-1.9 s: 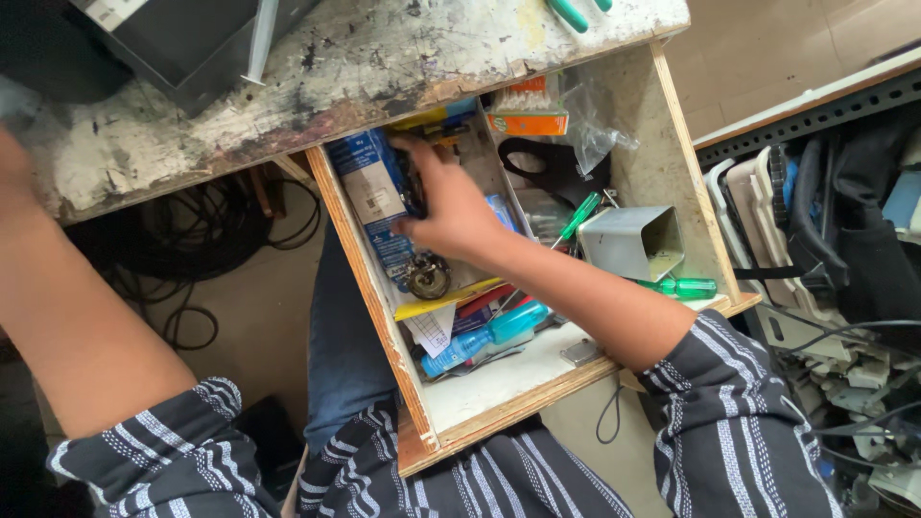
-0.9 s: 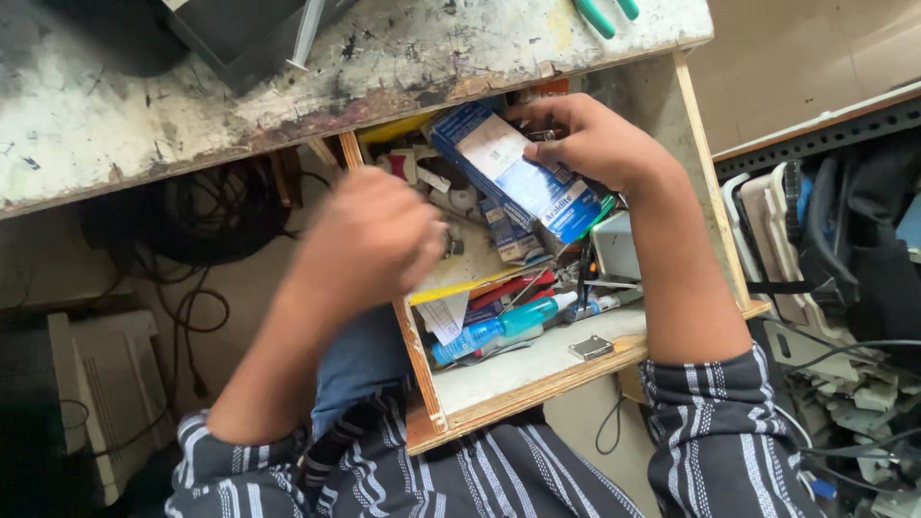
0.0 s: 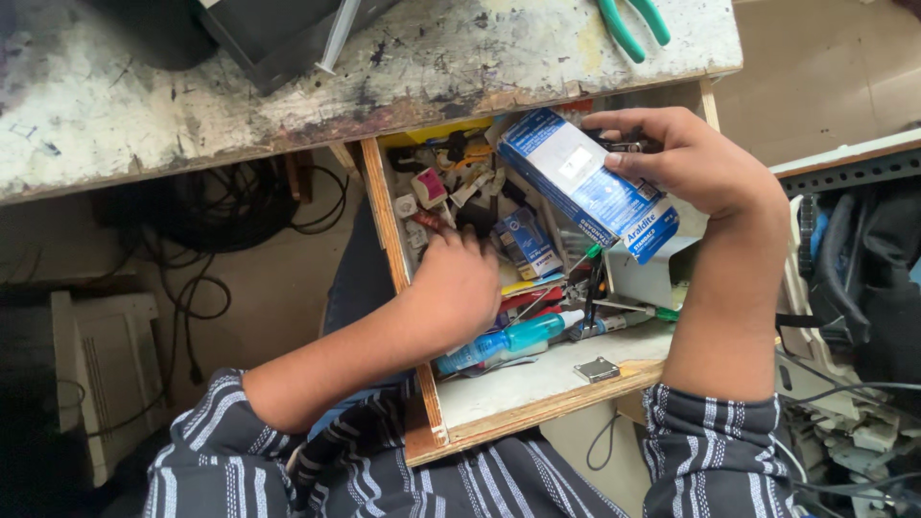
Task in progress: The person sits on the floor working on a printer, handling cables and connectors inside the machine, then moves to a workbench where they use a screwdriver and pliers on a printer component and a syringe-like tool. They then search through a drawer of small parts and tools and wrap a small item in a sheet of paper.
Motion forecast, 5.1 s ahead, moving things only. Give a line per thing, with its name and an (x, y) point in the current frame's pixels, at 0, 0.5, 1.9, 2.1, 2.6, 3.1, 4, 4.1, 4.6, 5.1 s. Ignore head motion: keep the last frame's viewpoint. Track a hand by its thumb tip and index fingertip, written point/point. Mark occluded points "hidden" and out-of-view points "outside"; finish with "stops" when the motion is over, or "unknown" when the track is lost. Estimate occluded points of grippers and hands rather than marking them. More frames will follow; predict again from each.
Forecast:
blue Araldite box: (587, 180) (602, 182) (452, 217) stops
yellow-edged cardboard tray of small parts: (468, 209) (468, 209) (509, 226) (503, 219) (497, 204) (494, 211) (520, 209) (526, 213) (522, 200) (500, 211)
folded white paper sheet: (468, 333) (468, 333) (468, 333) (468, 333) (468, 333) (468, 333) (468, 333) (468, 333) (468, 333) (453, 299)
left hand: (489, 287)/(474, 248) (495, 294)/(487, 251) (510, 301)/(516, 281) (516, 263)/(556, 229) (462, 223)/(521, 170) (466, 213)/(511, 194) (472, 219)/(497, 197) (476, 228)/(514, 190) (470, 216)/(507, 197) (486, 188)/(492, 169)
right hand: (606, 170)/(582, 128) (624, 162)/(603, 118) (509, 163)/(532, 160) (557, 113)/(583, 126) (562, 196)/(555, 173) (555, 230)/(558, 213) (555, 256)/(553, 220) (547, 257)/(547, 222) (543, 249)/(549, 218) (501, 288)/(474, 283)

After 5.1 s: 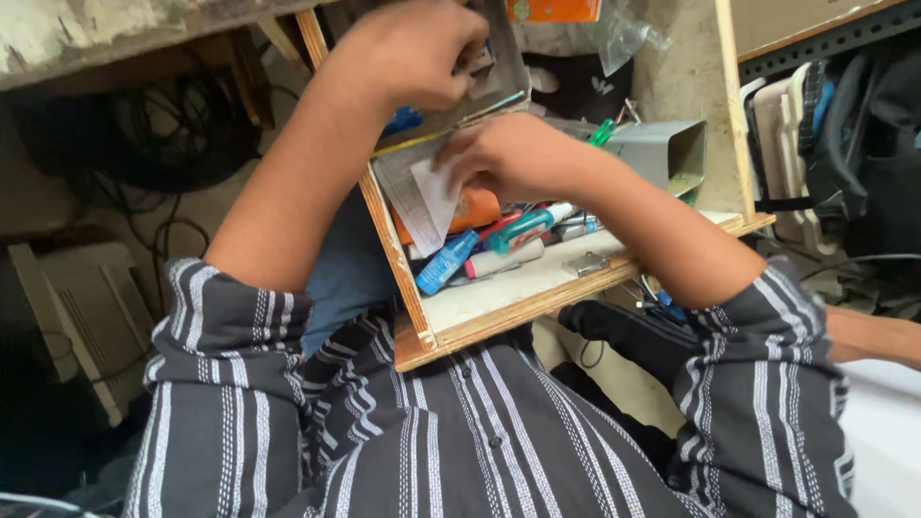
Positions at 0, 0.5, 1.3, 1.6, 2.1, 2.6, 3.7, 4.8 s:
yellow-edged cardboard tray of small parts: (468, 89) (450, 96) (461, 85) (478, 95) stops
folded white paper sheet: (424, 199) (513, 149) (502, 206) stops
cotton swab packet with orange label: (554, 9) (554, 9) (554, 9) (554, 9) hidden hidden (549, 7) (471, 9)
clear plastic bag: (626, 35) (626, 35) (626, 35) (626, 35) (626, 35) (626, 35) (596, 19) (591, 23)
left hand: (458, 82)/(462, 57) (469, 60)/(465, 38) (495, 90)/(481, 56) (544, 112)/(578, 78) (535, 4)/outside (508, 22)/outside (529, 28)/outside (476, 33)/outside
right hand: (482, 194)/(453, 191) (564, 117)/(546, 110) outside outside outside outside outside outside

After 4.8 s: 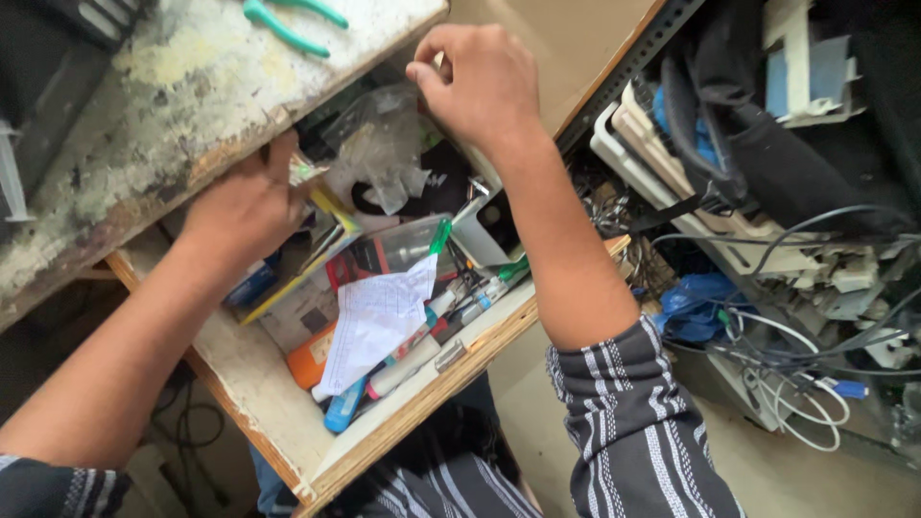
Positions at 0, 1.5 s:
cotton swab packet with orange label: (302, 170) (233, 199)
clear plastic bag: (381, 147) (452, 47)
left hand: (311, 186)/(285, 122) (372, 218)/(369, 203)
right hand: (413, 69)/(425, 65) (475, 48)/(488, 45)

